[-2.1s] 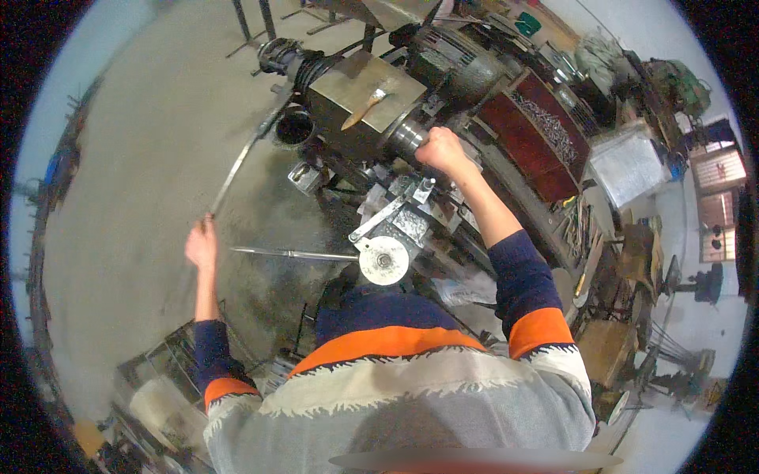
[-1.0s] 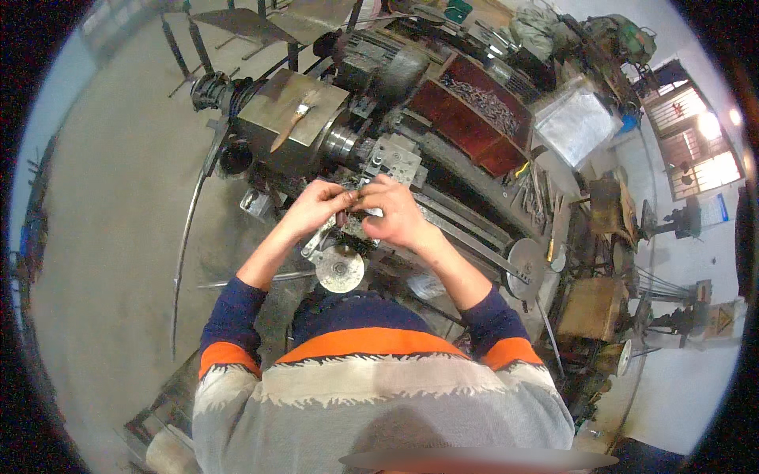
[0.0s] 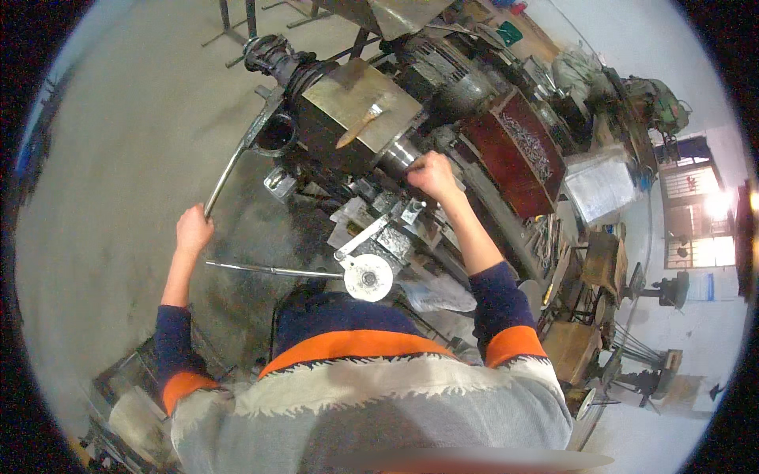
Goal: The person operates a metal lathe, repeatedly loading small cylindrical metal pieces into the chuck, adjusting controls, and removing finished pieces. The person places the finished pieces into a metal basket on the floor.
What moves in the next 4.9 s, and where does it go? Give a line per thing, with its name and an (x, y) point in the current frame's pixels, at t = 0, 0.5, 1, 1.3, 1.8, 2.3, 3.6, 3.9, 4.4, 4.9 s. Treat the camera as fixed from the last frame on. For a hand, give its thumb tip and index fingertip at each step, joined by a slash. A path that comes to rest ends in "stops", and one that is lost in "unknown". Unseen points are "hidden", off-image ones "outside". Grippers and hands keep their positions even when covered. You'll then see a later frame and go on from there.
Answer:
long curved steel clamping lever: (223, 180) (187, 134) (203, 134) stops
steel feed lever with brass-colored disc: (296, 273) (296, 273) (296, 273) (296, 273) (296, 273) (291, 268) (296, 263) (299, 262) (307, 246) (333, 230)
steel feed lever with large gray disc: (533, 364) (533, 364) (533, 364) (533, 364) (535, 341) (521, 363) (506, 365) (507, 365) (520, 361) (511, 368)
lathe carriage with tool block: (417, 211) (417, 211) (417, 211) (417, 211) (417, 211) (424, 197) (426, 193) (428, 194) (425, 188) (434, 184)
left hand: (209, 219)/(203, 217) (155, 160)/(155, 155) (262, 174)/(255, 169) (267, 178)/(269, 172) (243, 215)/(242, 206) (210, 251)/(214, 263) (220, 232)/(220, 237) (221, 229)/(222, 233) (246, 204)/(248, 207) (274, 181)/(275, 187)
right hand: (411, 177)/(415, 171) (417, 180)/(421, 174) (460, 208)/(464, 194) (489, 278)/(496, 270) (529, 341)/(534, 336) (512, 362)/(515, 363) (494, 367)/(497, 370) (496, 368)/(498, 371) (512, 363)/(514, 366) (500, 373)/(501, 377)

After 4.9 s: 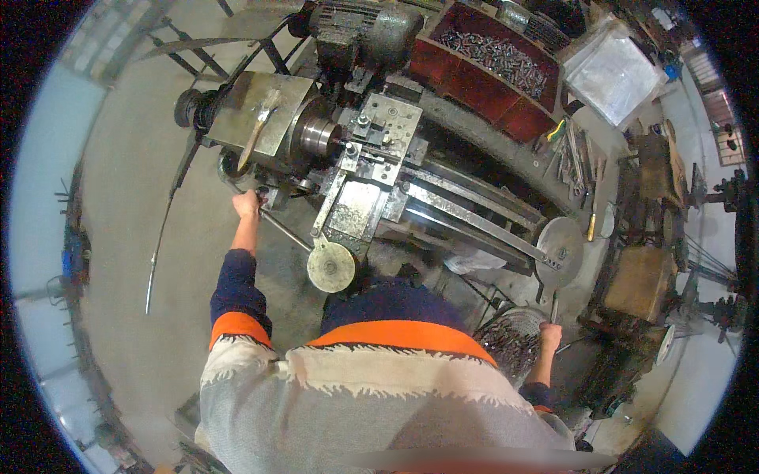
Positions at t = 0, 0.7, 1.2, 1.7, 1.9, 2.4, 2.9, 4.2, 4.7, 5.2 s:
long curved steel clamping lever: (172, 193) (172, 193) (172, 193) (172, 193) (172, 193) (179, 195) (207, 225) (199, 208) stops
steel feed lever with large gray disc: (553, 320) (586, 314) (591, 320) stops
small cylindrical metal piece: (335, 134) (335, 134) (335, 134) (335, 134) (335, 134) (343, 138) hidden (423, 227) (416, 228) hidden
left hand: (251, 191)/(255, 195) (257, 191)/(254, 196) (258, 198)/(251, 193) (278, 193)/(274, 193) (273, 196)/(269, 191) (188, 192)/(184, 187) (198, 264)/(205, 275) (415, 212)/(420, 219) (406, 213)/(413, 219) (349, 203)/(357, 205)
right hand: (546, 324)/(548, 329) (578, 302)/(585, 303) (520, 336)/(530, 332) (509, 332)/(515, 332) (518, 283)/(523, 275) (357, 147)/(358, 131) (344, 144)/(349, 137) (417, 254)/(418, 233) (421, 250)/(412, 231) (456, 162)/(467, 127)

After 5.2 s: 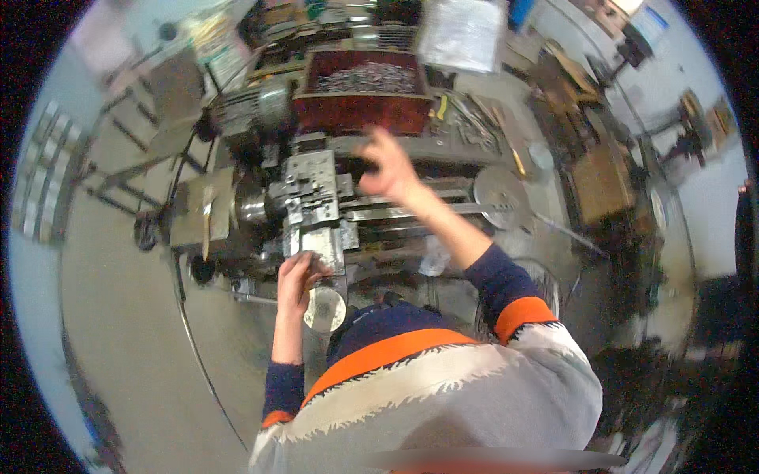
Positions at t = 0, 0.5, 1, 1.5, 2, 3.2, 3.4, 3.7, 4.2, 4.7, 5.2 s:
long curved steel clamping lever: (187, 326) (187, 326) (187, 326) (187, 326) (187, 326) (187, 326) (187, 326) (187, 326) (186, 338) (192, 345) (161, 343)
small cylindrical metal piece: hidden hidden hidden hidden hidden (351, 261) (346, 271) (325, 280) (270, 207) stops
left hand: (304, 257)/(312, 257) (253, 281)/(258, 279) (245, 286)/(248, 282) (254, 288)/(257, 283) (256, 286)/(259, 280) (343, 260)/(350, 263) (338, 266)/(338, 273) (321, 277)/(318, 282) (200, 348)/(196, 349) (213, 372)/(211, 377) (167, 370)/(164, 369)
right hand: (366, 179)/(359, 149) (469, 289)/(473, 283) (494, 289)/(498, 289) (489, 287)/(498, 283) (493, 282)/(498, 279) (374, 277)/(356, 267) (364, 285)/(351, 277) (345, 291)/(334, 288) (289, 210)/(284, 203) (283, 211)/(278, 206) (293, 211)/(287, 203)

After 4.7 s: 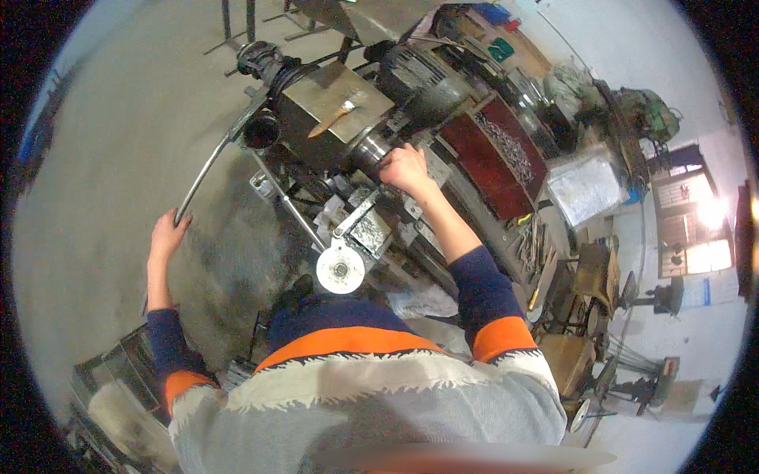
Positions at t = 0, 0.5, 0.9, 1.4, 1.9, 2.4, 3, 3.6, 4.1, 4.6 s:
long curved steel clamping lever: (199, 178) (176, 153) (181, 133) (167, 132) stops
wooden-handled paintbrush: (334, 118) (334, 118) (334, 118) (334, 118) (334, 118) (334, 118) (334, 118) (340, 109) (346, 124) (387, 166)
left hand: (186, 217)/(178, 218) (145, 169)/(143, 165) (144, 153)/(144, 147) (266, 190)/(259, 185) (246, 142)/(247, 139) (280, 54)/(283, 55) (279, 89)/(275, 83) (323, 122)/(319, 103) (336, 144)/(333, 126) (372, 179)/(371, 172)
right hand: (389, 175)/(386, 168) (395, 183)/(395, 174) (397, 186)/(396, 173) (452, 268)/(455, 251) (434, 311)/(435, 295) (287, 272)/(266, 274) (393, 263)/(350, 247) (475, 256)/(459, 244) (466, 297)/(452, 282) (467, 301)/(454, 292)

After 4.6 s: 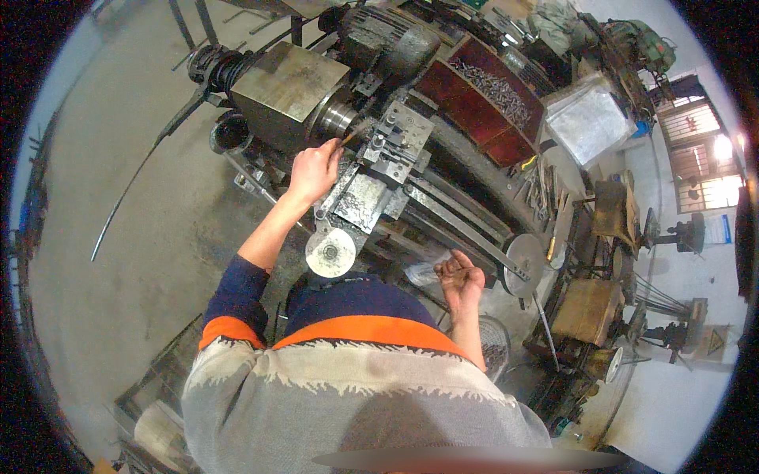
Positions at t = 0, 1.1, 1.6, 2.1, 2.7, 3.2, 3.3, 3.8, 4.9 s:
steel feed lever with brass-colored disc: (270, 198) (270, 198) (270, 198) (270, 198) (270, 198) (270, 198) (270, 198) (268, 204) (282, 209)
steel feed lever with large gray disc: (547, 329) (547, 329) (547, 329) (547, 329) (547, 329) (547, 329) (548, 326) (531, 331) (514, 341)
wooden-handled paintbrush: (352, 134) (326, 113) (291, 93) stops
lathe carriage with tool block: (396, 142) (396, 142) (396, 142) (396, 142) (396, 142) (396, 142) (392, 141) (369, 139) (388, 142)
left hand: (339, 152)/(338, 144) (308, 133)/(306, 122) (269, 122)/(257, 100) (240, 187)/(235, 182) (236, 177)/(233, 167) (227, 196)/(223, 188) (223, 196)/(219, 192) (239, 172)/(235, 179) (250, 171)/(246, 173)
right hand: (472, 262)/(457, 254) (467, 270)/(455, 261) (470, 271)/(454, 264) (460, 287)/(451, 276) (451, 321)/(447, 306) (525, 329)/(538, 323) (529, 328)/(541, 321) (520, 335)/(526, 335) (506, 348)/(507, 354)

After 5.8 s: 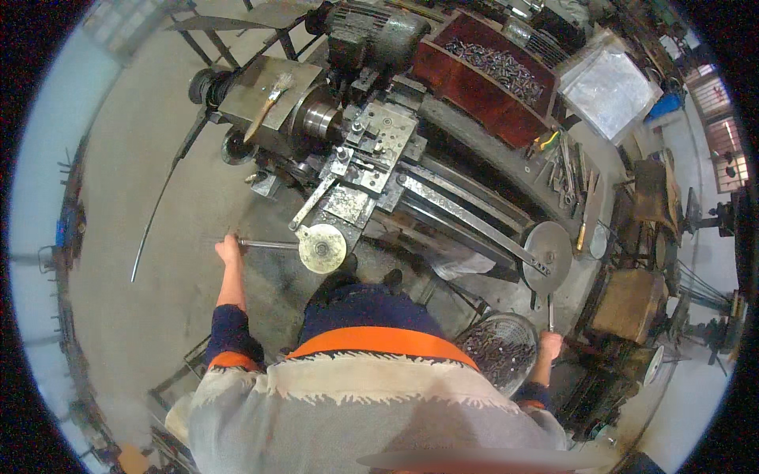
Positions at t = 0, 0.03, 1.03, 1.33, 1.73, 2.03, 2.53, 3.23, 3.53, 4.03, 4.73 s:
long curved steel clamping lever: (171, 173) (171, 173) (171, 173) (171, 173) (171, 173) (171, 173) (171, 173) (170, 177) (187, 196) (172, 206) (172, 206)
steel feed lever with large gray disc: (550, 332) (548, 331) (566, 328) (581, 326) (574, 327) stops
small cylindrical metal piece: (341, 122) (341, 122) (341, 122) (341, 122) (341, 122) (341, 122) (341, 122) (323, 133) (314, 139) (294, 152) (330, 158)
left hand: (232, 233)/(234, 236) (232, 236)/(233, 238) (228, 232)/(230, 238) (229, 239)/(232, 247) (217, 198)/(216, 200) (247, 182)/(241, 174) (267, 182)/(260, 182) (145, 194)/(142, 196) (172, 231)/(175, 242) (242, 171)/(253, 178) (315, 155)/(317, 166)
right hand: (546, 331)/(550, 336) (542, 333)/(546, 339) (562, 331)/(566, 335) (576, 322)/(580, 326) (543, 326)/(557, 324) (503, 353)/(507, 356) (492, 363)/(495, 362) (352, 122)/(353, 116) (345, 124)/(350, 119) (323, 179)/(301, 162) (351, 174)/(341, 166)

